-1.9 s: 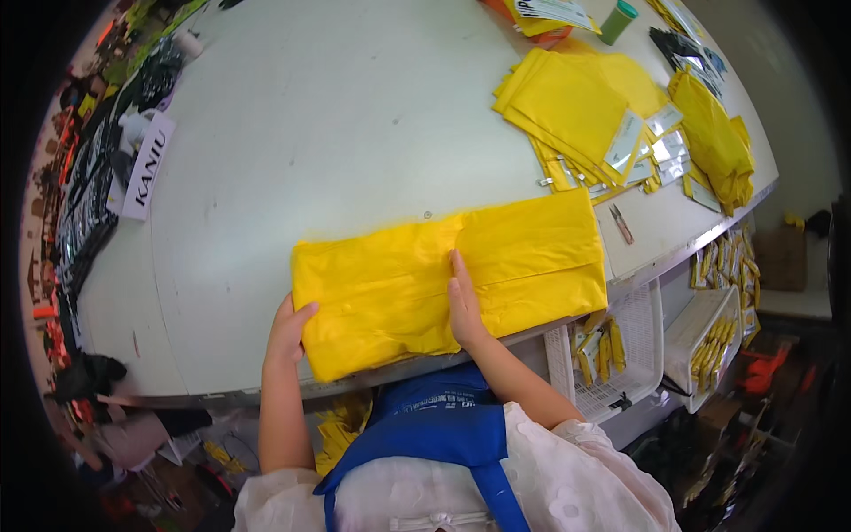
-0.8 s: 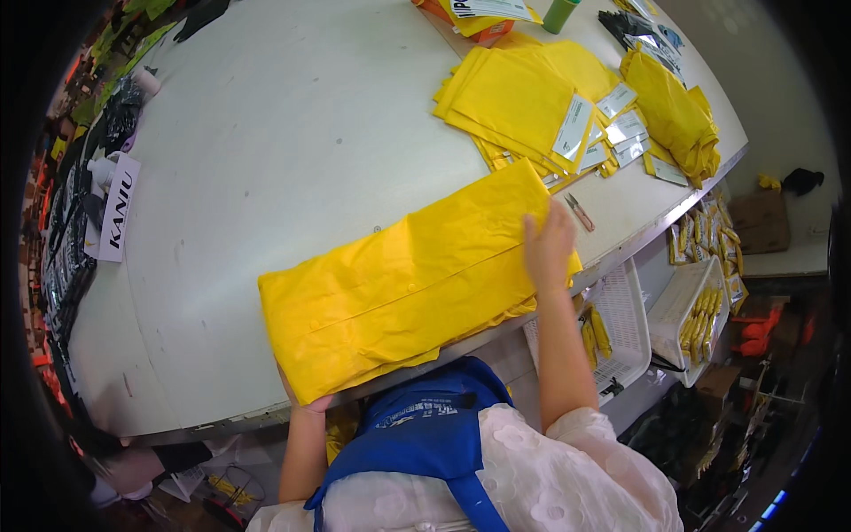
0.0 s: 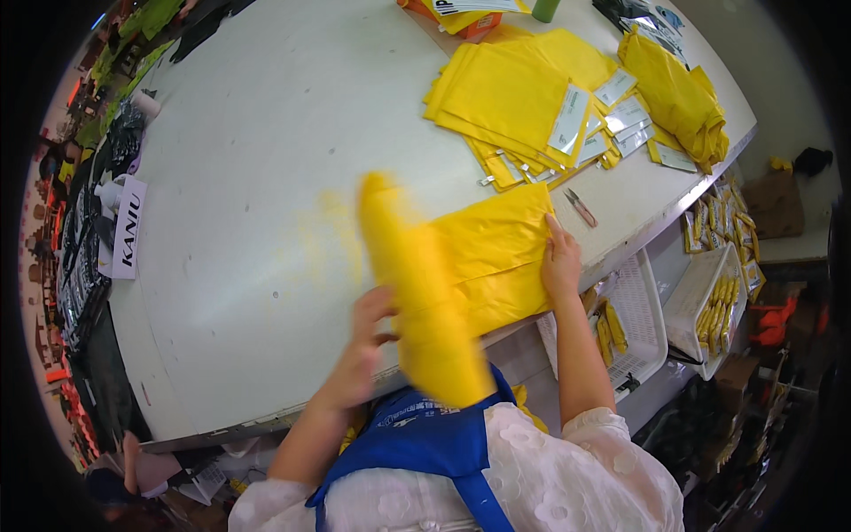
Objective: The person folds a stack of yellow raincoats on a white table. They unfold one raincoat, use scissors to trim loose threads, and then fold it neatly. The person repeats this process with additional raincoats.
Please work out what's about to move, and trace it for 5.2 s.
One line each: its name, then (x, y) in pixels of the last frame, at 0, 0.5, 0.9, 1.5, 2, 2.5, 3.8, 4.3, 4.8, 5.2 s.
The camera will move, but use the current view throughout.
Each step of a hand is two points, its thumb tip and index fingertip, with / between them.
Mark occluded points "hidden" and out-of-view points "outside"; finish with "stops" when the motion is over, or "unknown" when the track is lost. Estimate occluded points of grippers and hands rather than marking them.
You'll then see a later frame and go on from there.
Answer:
yellow raincoat: (449, 277) (487, 257) (485, 256) (479, 254) (479, 237) (479, 227) (449, 235) (444, 259) (426, 273) (475, 244)
left hand: (377, 348)/(390, 288) (460, 331)/(458, 283) (427, 324)/(416, 294) (439, 326)/(440, 309) (442, 308)/(443, 290) (461, 265)/(454, 240) (450, 283)/(432, 271) (453, 301)/(450, 287) (460, 288)/(475, 281) (400, 239)/(419, 237)
right hand: (550, 242)/(549, 218) (544, 244)/(551, 224) (548, 233)/(552, 210) (551, 219)/(547, 212) (554, 202)/(543, 200) (548, 175)/(531, 178) (499, 210)/(501, 211) (498, 252)/(482, 233) (472, 336)/(469, 268) (511, 291)/(518, 240)

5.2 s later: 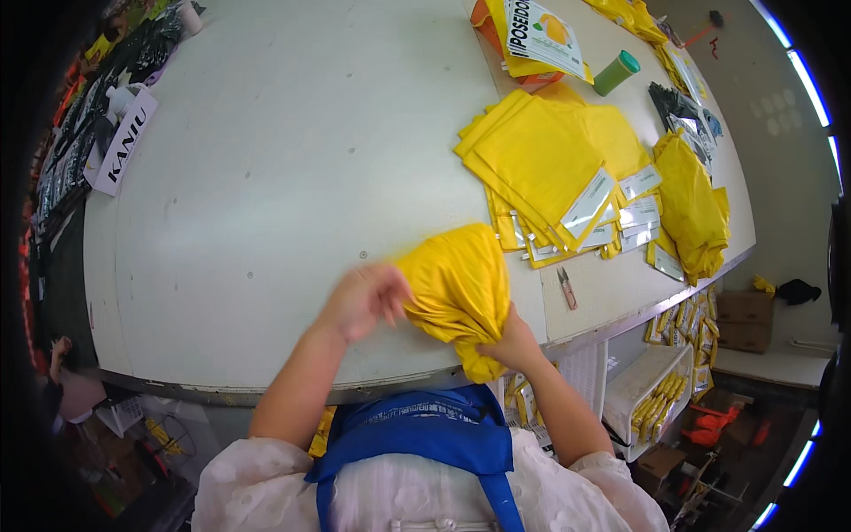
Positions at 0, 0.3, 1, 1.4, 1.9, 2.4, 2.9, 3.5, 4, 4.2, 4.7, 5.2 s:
yellow raincoat: (459, 293) (540, 315) (500, 274) (458, 271) (463, 256) (408, 306) (395, 311) (397, 308) (404, 305) (394, 302) (408, 283) (422, 274)
yellow packaging pouch with printed front: hidden (507, 229) (399, 278) (376, 304) (374, 320) (316, 305) (287, 278) (306, 267) (297, 269) (295, 265) (383, 206) (396, 195)
left hand: (395, 277)/(414, 280) (503, 235)/(492, 240) (383, 352)/(372, 345) (363, 374)/(333, 348) (372, 405)/(379, 383) (361, 378)/(352, 354) (322, 355)/(320, 328) (330, 345)/(323, 341) (357, 344)/(346, 341) (347, 279)/(337, 273) (334, 285)/(328, 261) (366, 299)/(353, 248)
right hand: (479, 348)/(500, 302) (534, 367)/(550, 330) (512, 332)/(523, 285) (479, 320)/(497, 275) (481, 302)/(502, 256) (464, 348)/(459, 290) (452, 342)/(447, 285) (441, 337)/(449, 280) (437, 339)/(447, 279) (432, 341)/(432, 279) (441, 320)/(459, 261) (461, 314)/(472, 259)

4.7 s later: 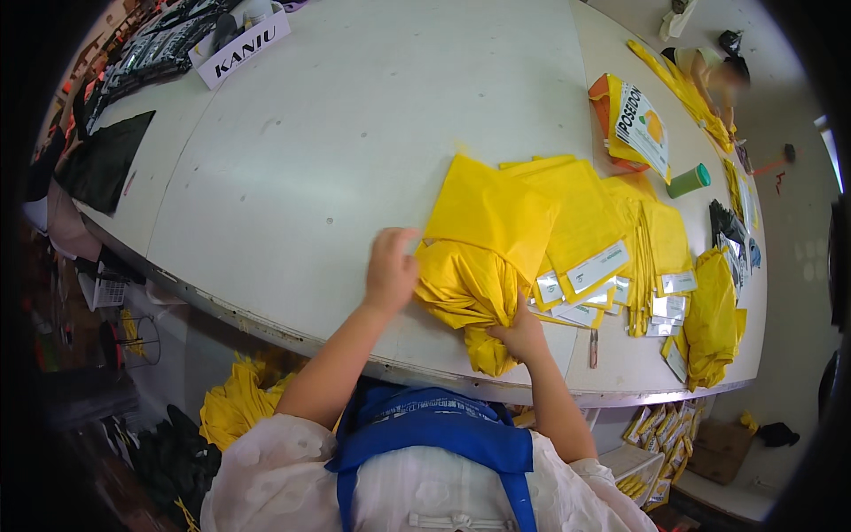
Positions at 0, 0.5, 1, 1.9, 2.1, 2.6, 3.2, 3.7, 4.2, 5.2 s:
yellow raincoat: (472, 289) (486, 286) (507, 288) (500, 302) (495, 302) (502, 321) (491, 321) (481, 316) (482, 319) (474, 334)
yellow packaging pouch with printed front: (489, 213) (498, 209) (515, 207) (477, 225) (470, 227) (492, 240) (519, 232) (491, 254) (480, 250) (482, 259)
left hand: (416, 260)/(421, 238) (435, 285)/(439, 238) (457, 257)/(446, 235) (461, 315)/(455, 305) (451, 300)/(442, 289) (480, 324)/(485, 318) (461, 313)/(457, 272) (448, 318)/(463, 308) (469, 329)/(466, 294) (456, 331)/(452, 289)
right hand: (489, 331)/(521, 288) (508, 332)/(532, 291) (525, 334)/(543, 294) (513, 337)/(540, 303) (507, 338)/(539, 300) (504, 332)/(532, 298) (515, 309)/(514, 285) (517, 290)/(516, 281) (491, 294)/(492, 273) (453, 275)/(464, 244)

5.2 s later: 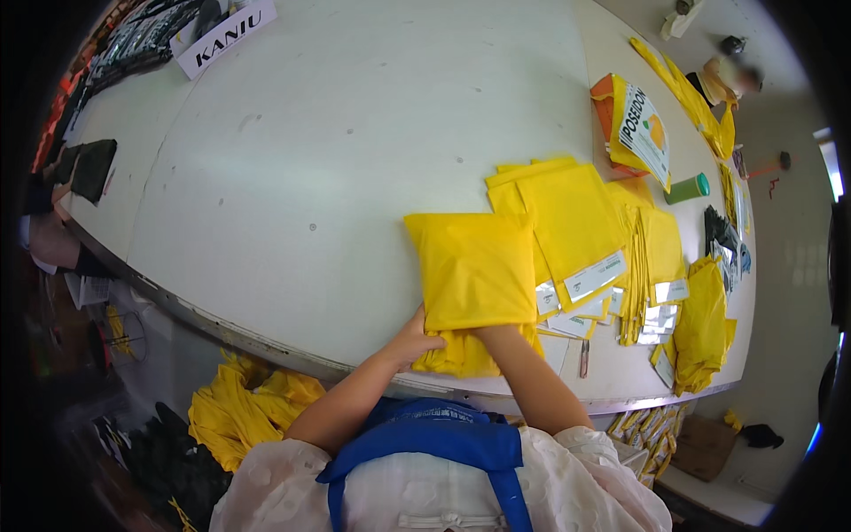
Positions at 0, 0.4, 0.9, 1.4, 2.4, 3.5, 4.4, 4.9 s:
yellow raincoat: (465, 348) (460, 348) (470, 361) (461, 363) (451, 374) (431, 319) (455, 348) (453, 355)
yellow packaging pouch with printed front: (476, 270) (466, 266) (472, 283) (460, 282) (440, 296) (469, 357) (489, 373) (494, 379)
left hand: (447, 344)/(443, 299) (440, 348)/(435, 300) (442, 350)/(425, 312) (442, 378)/(430, 327) (414, 383)/(401, 336) (426, 298)/(420, 300) (445, 323)/(451, 319) (458, 337)/(464, 337)
right hand: (445, 287)/(458, 254) (433, 280)/(442, 246) (467, 296)/(478, 264) (440, 291)/(449, 258) (492, 337)/(507, 318) (466, 281)/(483, 256) (482, 325)/(489, 297) (477, 337)/(481, 303)

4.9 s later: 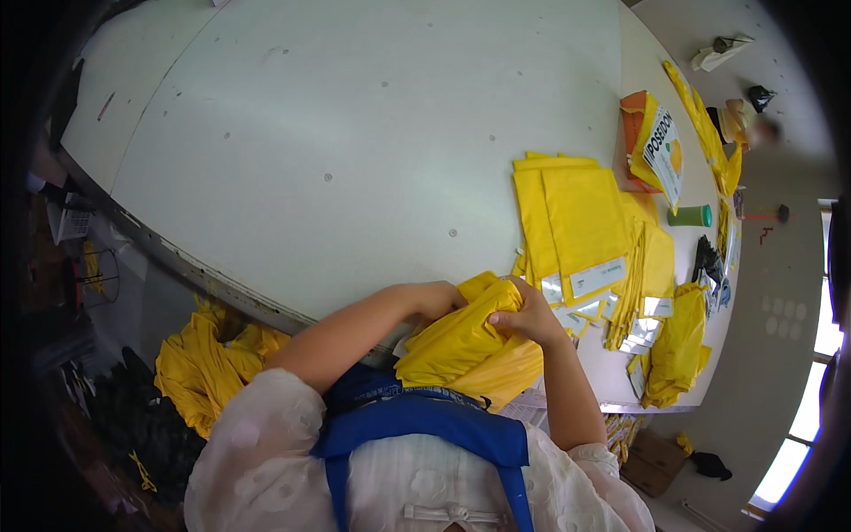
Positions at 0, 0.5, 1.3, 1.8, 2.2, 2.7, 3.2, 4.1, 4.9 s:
yellow raincoat: (455, 335) (460, 335) (452, 338) (446, 333) (441, 331) (427, 330) (460, 302) (457, 301) (456, 297)
yellow packaging pouch with printed front: (493, 364) (496, 366) (495, 363) (493, 350) (490, 344) (484, 335) (504, 317) stops
left hand: (460, 316)/(464, 317) (458, 309)/(458, 308) (467, 278)/(466, 273) (459, 270)/(462, 262) (463, 271)/(462, 267) (414, 288)/(410, 282) (436, 283)/(433, 278) (424, 309)/(420, 308) (420, 315)/(414, 306)
right hand: (487, 320)/(493, 287) (504, 304)/(505, 284) (483, 306)/(501, 288) (488, 284)/(492, 276) (482, 273)/(501, 268) (471, 284)/(481, 271) (433, 352)/(441, 320) (439, 338)/(433, 311) (427, 332)/(435, 305)

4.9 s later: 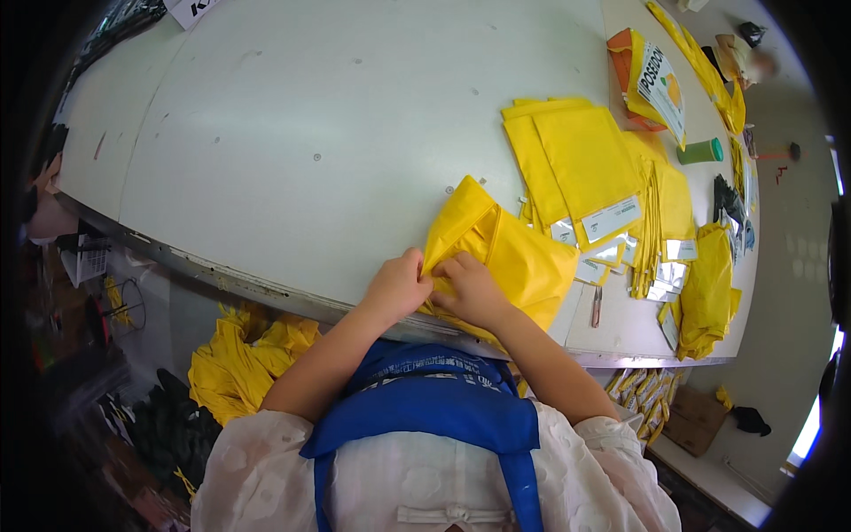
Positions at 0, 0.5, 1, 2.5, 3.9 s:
yellow packaging pouch with printed front: (509, 266) (510, 266) (503, 271) (510, 281) (493, 295)
left hand: (427, 276)/(419, 268) (444, 294)/(439, 259) (449, 262)/(443, 245) (470, 251)/(468, 249) (435, 339)/(429, 328)
right hand: (437, 293)/(441, 264) (443, 292)/(449, 248) (470, 289)/(495, 243) (439, 330)/(434, 323) (487, 237)/(497, 229)

